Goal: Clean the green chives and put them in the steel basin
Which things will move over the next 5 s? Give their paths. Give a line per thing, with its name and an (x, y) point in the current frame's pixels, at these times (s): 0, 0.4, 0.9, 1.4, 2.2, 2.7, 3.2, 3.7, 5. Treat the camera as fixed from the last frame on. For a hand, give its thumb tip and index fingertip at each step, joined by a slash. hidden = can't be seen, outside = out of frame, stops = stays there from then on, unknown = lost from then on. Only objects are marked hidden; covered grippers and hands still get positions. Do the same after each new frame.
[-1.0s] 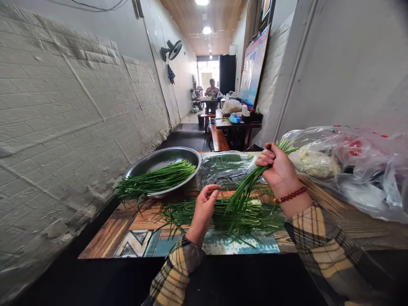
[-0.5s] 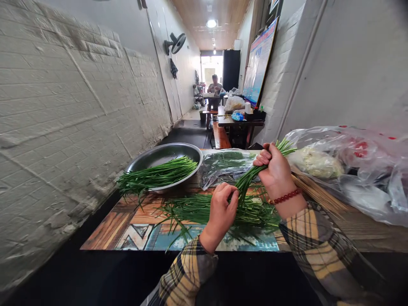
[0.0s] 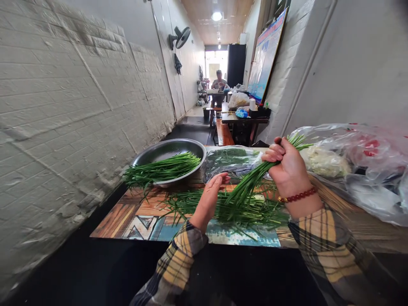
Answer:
bunch of green chives: (260, 172) (256, 175) (255, 175) (257, 173) (265, 168) (273, 166) (282, 168) (299, 161) (271, 166)
left hand: (222, 177)/(230, 175) (220, 187)/(246, 208) (228, 208)/(228, 219) (226, 207)/(228, 218) (222, 180)/(221, 188) (228, 175)/(224, 181) (226, 175)/(223, 180) (232, 172)/(231, 166) (219, 183)/(218, 189)
right hand: (279, 138)/(280, 141) (276, 142)/(277, 144) (273, 143)/(275, 145) (274, 142)/(276, 145) (288, 140)/(288, 146) (302, 138)/(301, 145) (321, 139)/(321, 147) (334, 139)/(338, 143) (306, 138)/(307, 143)

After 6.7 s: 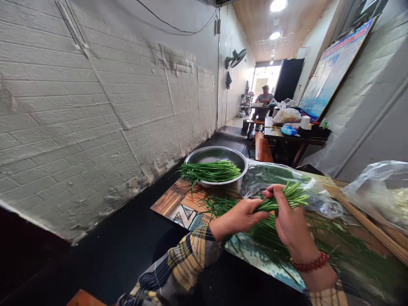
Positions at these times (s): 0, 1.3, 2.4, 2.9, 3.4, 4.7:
bunch of green chives: (268, 205) (210, 168) hidden hidden hidden hidden
loose pile of green chives: (255, 231) (255, 231) (255, 231) (254, 217) (250, 208) (265, 206)
left hand: (272, 216)/(270, 216) (218, 177)/(213, 183) unknown
right hand: (275, 187)/(270, 189) (255, 222)/(253, 211) (255, 219)/(254, 208) (271, 249)/(270, 216) (278, 215)/(270, 205) (282, 203)/(278, 198)

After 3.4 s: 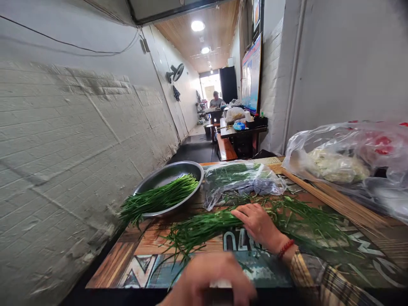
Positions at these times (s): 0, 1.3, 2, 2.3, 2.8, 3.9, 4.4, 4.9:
loose pile of green chives: (214, 224) (223, 213) stops
right hand: (241, 218)/(231, 212) (243, 203)/(239, 200) (241, 203)/(238, 205) (241, 207)/(239, 207) (242, 198)/(241, 200) (245, 192)/(245, 196) (238, 200)/(236, 201) (237, 197)/(237, 201)

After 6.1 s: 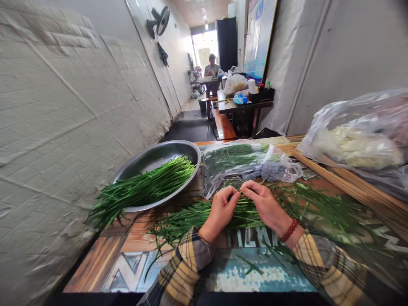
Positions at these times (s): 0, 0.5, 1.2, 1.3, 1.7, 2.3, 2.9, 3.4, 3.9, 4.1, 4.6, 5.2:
small handful of green chives: (231, 196) (228, 194) (231, 198) (230, 198) (229, 197) (214, 188) (218, 188) (223, 192) (229, 196) (233, 196) (220, 186) (220, 189)
left hand: (239, 193)/(238, 203) (234, 191)/(235, 201) (238, 194)/(239, 206) (237, 194)/(237, 206) (236, 193)/(237, 206) (217, 181)/(219, 189) (225, 186)/(228, 187) (232, 191)/(233, 199) (238, 195)/(236, 203) (238, 195)/(235, 206) (225, 186)/(229, 190) (228, 186)/(232, 190)
right hand: (242, 189)/(242, 192) (246, 187)/(244, 188) (246, 185)/(245, 190) (256, 178)/(256, 187) (242, 192)/(243, 194) (250, 189)/(248, 193) (248, 189)/(246, 192) (258, 179)/(256, 184) (242, 190)/(243, 195) (249, 184)/(248, 189) (248, 195)/(247, 197) (249, 185)/(249, 191)

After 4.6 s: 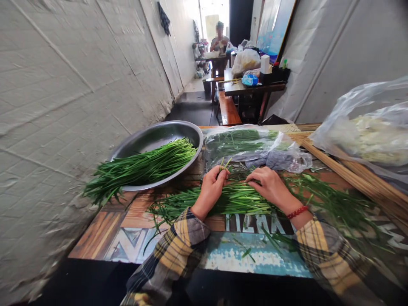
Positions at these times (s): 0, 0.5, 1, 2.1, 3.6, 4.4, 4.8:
small handful of green chives: (221, 172) (220, 174) (228, 179) (228, 178) (226, 175) (224, 176) (229, 180)
left hand: (226, 171)/(229, 176) (229, 172)/(232, 177) (236, 179)/(234, 186) (235, 184)/(232, 189) (232, 177)/(229, 185) (234, 178)/(237, 181) (238, 183)/(232, 189)
right hand: (248, 182)/(247, 184) (252, 172)/(251, 178) (256, 168)/(254, 175) (265, 162)/(263, 169) (252, 172)/(249, 177) (247, 179)/(247, 184) (254, 170)/(252, 173)

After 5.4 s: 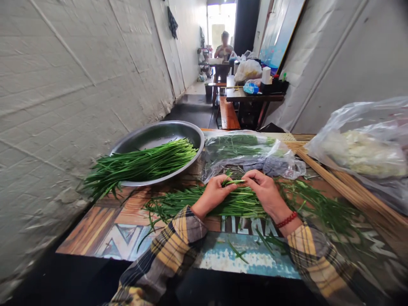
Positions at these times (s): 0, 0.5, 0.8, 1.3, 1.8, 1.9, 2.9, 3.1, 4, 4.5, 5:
small handful of green chives: (227, 183) (227, 180) (227, 180) (224, 175) (223, 175) (225, 176) (229, 180) (229, 182) (221, 173) (227, 179) (228, 182)
left hand: (238, 185)/(233, 190) (238, 183)/(231, 189) (238, 182)/(235, 188) (231, 174)/(231, 182) (232, 176)/(235, 180) (234, 179)/(236, 181) (239, 182)/(231, 191) (239, 184)/(233, 193) (231, 173)/(230, 180) (235, 180)/(231, 190) (237, 184)/(233, 191)
right hand: (244, 177)/(244, 180) (257, 171)/(254, 173) (252, 173)/(250, 179) (251, 186)/(251, 187) (250, 177)/(249, 183) (250, 176)/(249, 183) (248, 176)/(248, 178) (246, 178)/(245, 176) (242, 187)/(240, 189) (248, 176)/(246, 179) (244, 180)/(242, 177)

